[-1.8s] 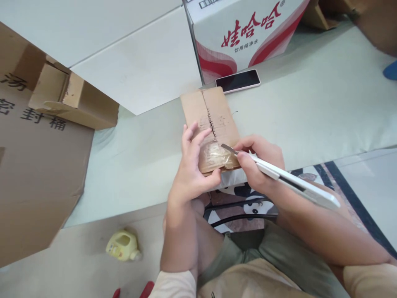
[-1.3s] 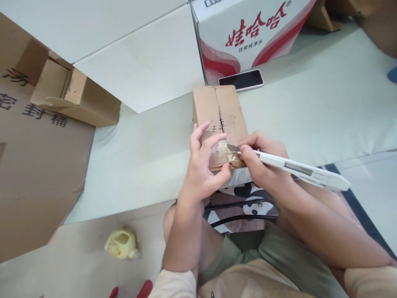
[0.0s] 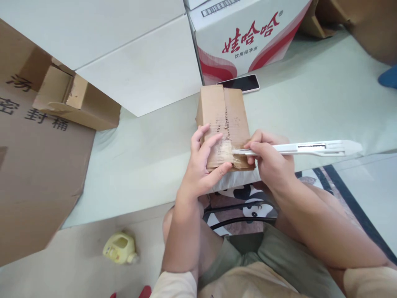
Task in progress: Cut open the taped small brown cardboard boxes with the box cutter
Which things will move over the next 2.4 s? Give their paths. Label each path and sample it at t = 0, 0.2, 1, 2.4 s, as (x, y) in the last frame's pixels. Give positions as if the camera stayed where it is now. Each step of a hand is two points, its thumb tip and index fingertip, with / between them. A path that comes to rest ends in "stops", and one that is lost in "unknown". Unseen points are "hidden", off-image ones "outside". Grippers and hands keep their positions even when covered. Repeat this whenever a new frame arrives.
white box cutter: (298, 149) (298, 147) (293, 143) (289, 157)
left hand: (230, 168)/(222, 136) (230, 168)/(221, 137) (222, 169)/(215, 142) (217, 171)/(214, 137)
right hand: (247, 145)/(250, 155) (247, 143)/(251, 154) (249, 152)/(252, 161) (242, 153)/(249, 163)

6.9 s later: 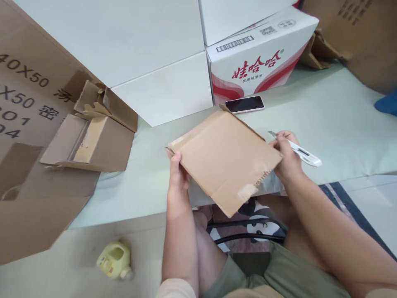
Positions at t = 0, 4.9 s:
small brown cardboard box: (225, 159) (210, 175)
white box cutter: (298, 151) (257, 182)
left hand: (178, 150)/(183, 143) (169, 150)/(192, 147)
right hand: (276, 133)/(278, 137) (235, 176)/(232, 169)

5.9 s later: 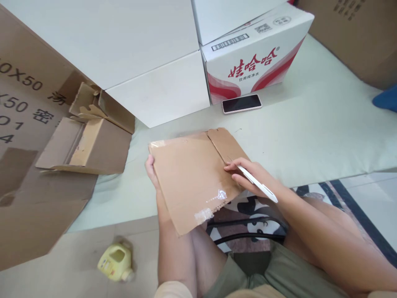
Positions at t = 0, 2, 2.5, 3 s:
white box cutter: (254, 182) (250, 182) (246, 183) (246, 183)

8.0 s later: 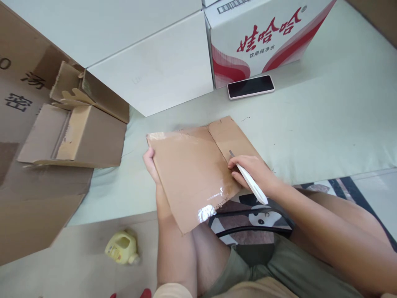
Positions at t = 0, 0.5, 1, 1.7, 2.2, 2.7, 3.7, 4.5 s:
small brown cardboard box: (201, 169) (205, 166) (204, 167) (205, 165) (210, 162) (200, 159) (202, 146) (201, 147)
white box cutter: (249, 180) (247, 182) (247, 182) (251, 181) (266, 180) (264, 176) (258, 175) (257, 176)
right hand: (234, 173)/(230, 170) (233, 174)/(229, 172) (233, 173)/(229, 171) (235, 175)/(231, 171) (243, 172)/(242, 171) (240, 166)/(241, 163) (240, 167)/(234, 162) (239, 167)/(234, 163)

